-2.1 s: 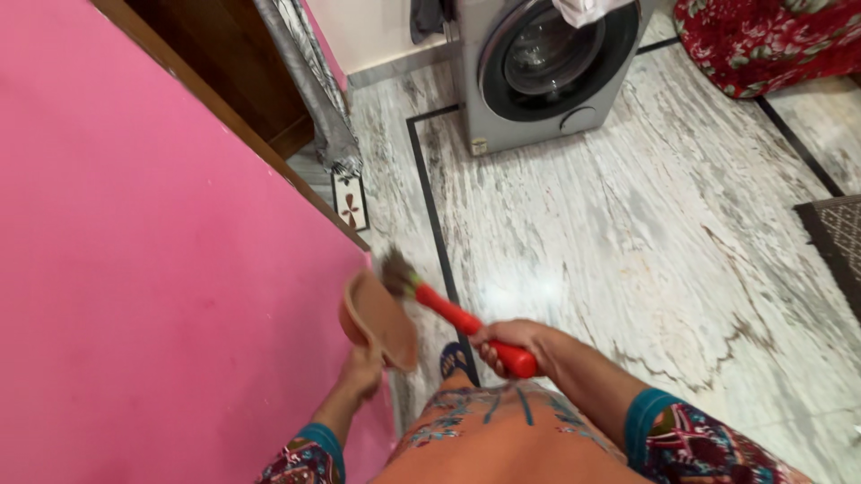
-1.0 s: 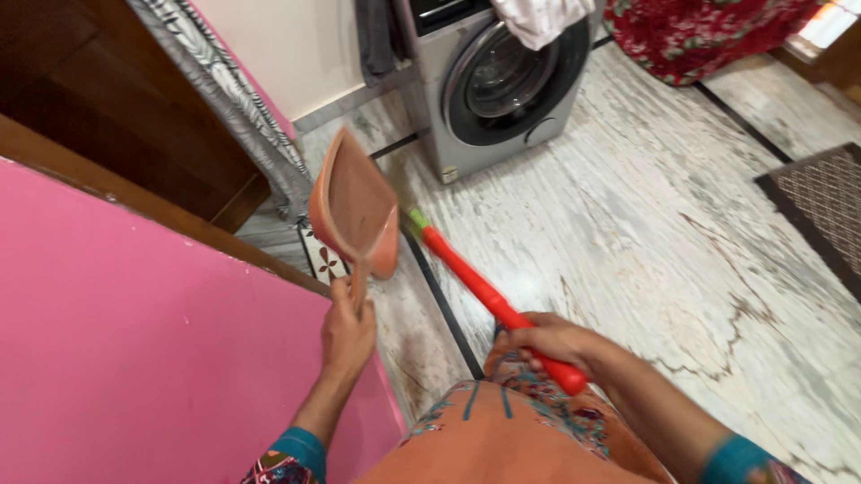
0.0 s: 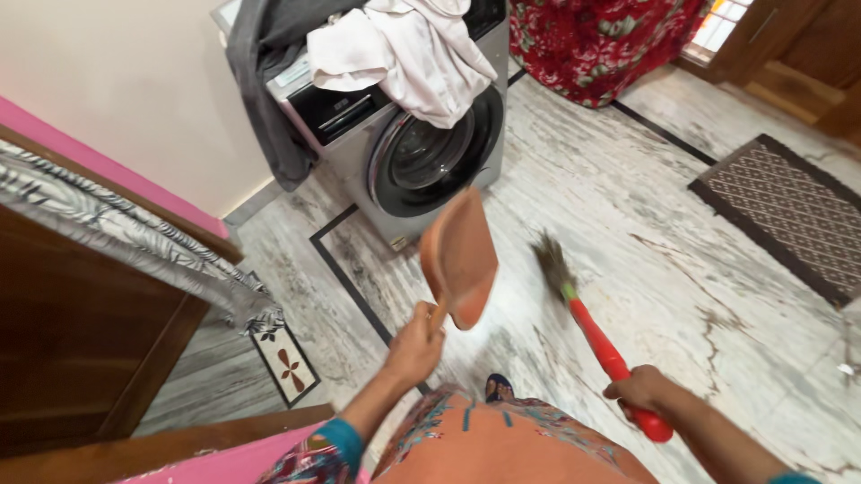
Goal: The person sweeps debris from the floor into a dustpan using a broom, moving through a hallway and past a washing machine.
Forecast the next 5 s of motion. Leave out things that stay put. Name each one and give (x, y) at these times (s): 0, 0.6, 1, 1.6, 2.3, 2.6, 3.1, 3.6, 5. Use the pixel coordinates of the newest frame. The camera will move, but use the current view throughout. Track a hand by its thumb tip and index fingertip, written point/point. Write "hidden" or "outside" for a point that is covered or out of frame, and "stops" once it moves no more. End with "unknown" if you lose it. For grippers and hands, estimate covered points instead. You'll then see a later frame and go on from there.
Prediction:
orange plastic dustpan: (460, 258) (329, 276) (386, 225) (427, 46) (436, 173) (537, 79) (529, 116) (656, 174) (823, 174)
grass broom with red handle: (592, 331) (430, 297) (499, 292) (495, 159) (550, 270) (577, 227) (522, 174) (608, 313) (749, 327)
left hand: (441, 328)/(432, 311) (330, 300)/(335, 315) (364, 255)/(364, 246) (391, 114)/(393, 100) (413, 190)/(413, 182) (495, 116)/(494, 110) (498, 138)/(497, 131) (595, 164)/(603, 158) (745, 150)/(765, 143)
right hand: (605, 392)/(623, 407) (466, 330)/(477, 319) (509, 342)/(524, 353) (469, 218)/(480, 226) (534, 307)/(539, 322) (530, 267)/(550, 279) (505, 216)/(514, 221) (536, 360)/(545, 366) (680, 323)/(672, 331)

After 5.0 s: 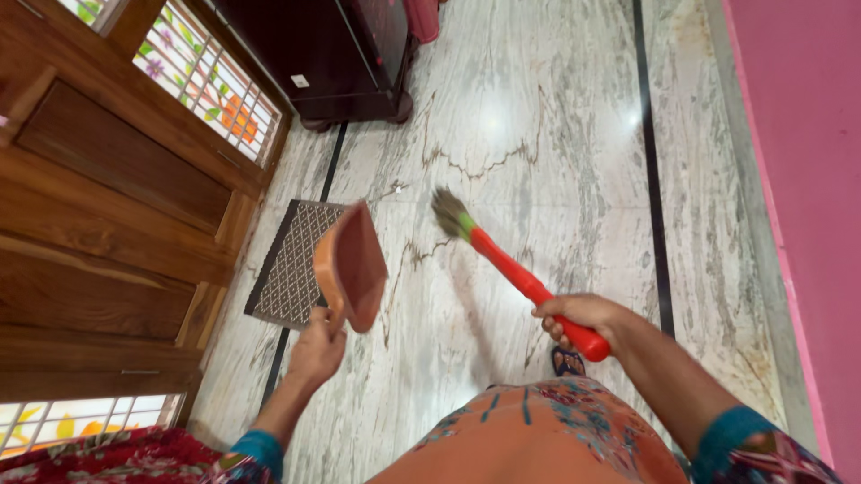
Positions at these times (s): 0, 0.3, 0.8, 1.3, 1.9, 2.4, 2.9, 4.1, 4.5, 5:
orange plastic dustpan: (350, 269) (417, 177) (608, 260) (392, 292) (486, 97) (599, 248) (387, 158) (485, 178) (390, 45) (575, 17)
grass broom with red handle: (509, 268) (579, 155) (750, 260) (558, 305) (668, 107) (685, 288) (531, 198) (574, 200) (534, 56) (688, 46)
left hand: (344, 332)/(330, 317) (410, 266)/(397, 248) (564, 315)/(560, 292) (387, 332)/(371, 324) (481, 176)/(469, 161) (581, 268)/(560, 262) (381, 197)/(365, 192) (477, 197)/(463, 199) (402, 106)/(384, 100) (553, 51)/(541, 53)
right hand: (537, 315)/(546, 317) (625, 261)/(619, 248) (729, 289)/(740, 292) (588, 344)/(596, 346) (690, 214)/(687, 197) (685, 324)/(691, 323) (579, 247)/(574, 248) (578, 240)/(584, 243) (579, 112)/(573, 116) (678, 116)/(683, 117)

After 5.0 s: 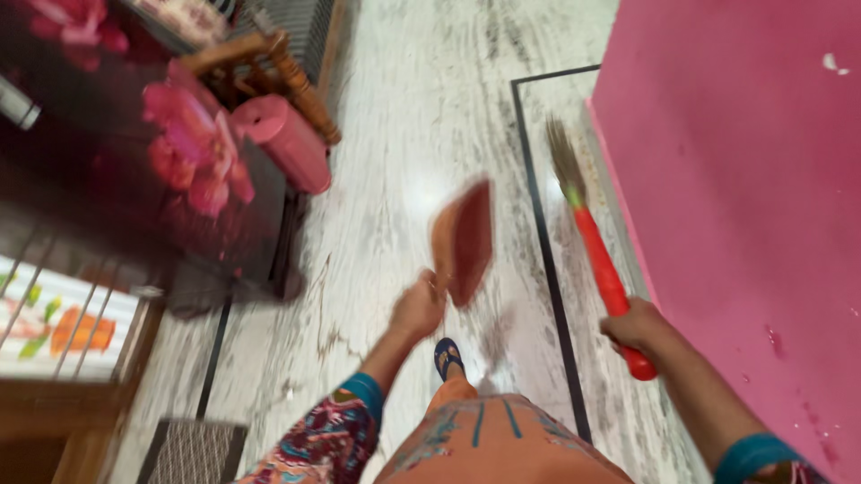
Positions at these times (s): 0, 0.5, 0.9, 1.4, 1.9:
orange plastic dustpan: (463, 243) (416, 317) (254, 248) (422, 141) (396, 214)
grass broom with red handle: (593, 245) (515, 372) (414, 278) (534, 142) (542, 234)
left hand: (446, 285)/(436, 282) (417, 340)/(398, 336) (247, 298)/(237, 293) (404, 188)/(398, 193) (379, 247)/(378, 238)
right hand: (605, 327)/(611, 322) (541, 433)/(548, 429) (462, 347)/(461, 326) (546, 206)/(553, 202) (542, 266)/(548, 270)

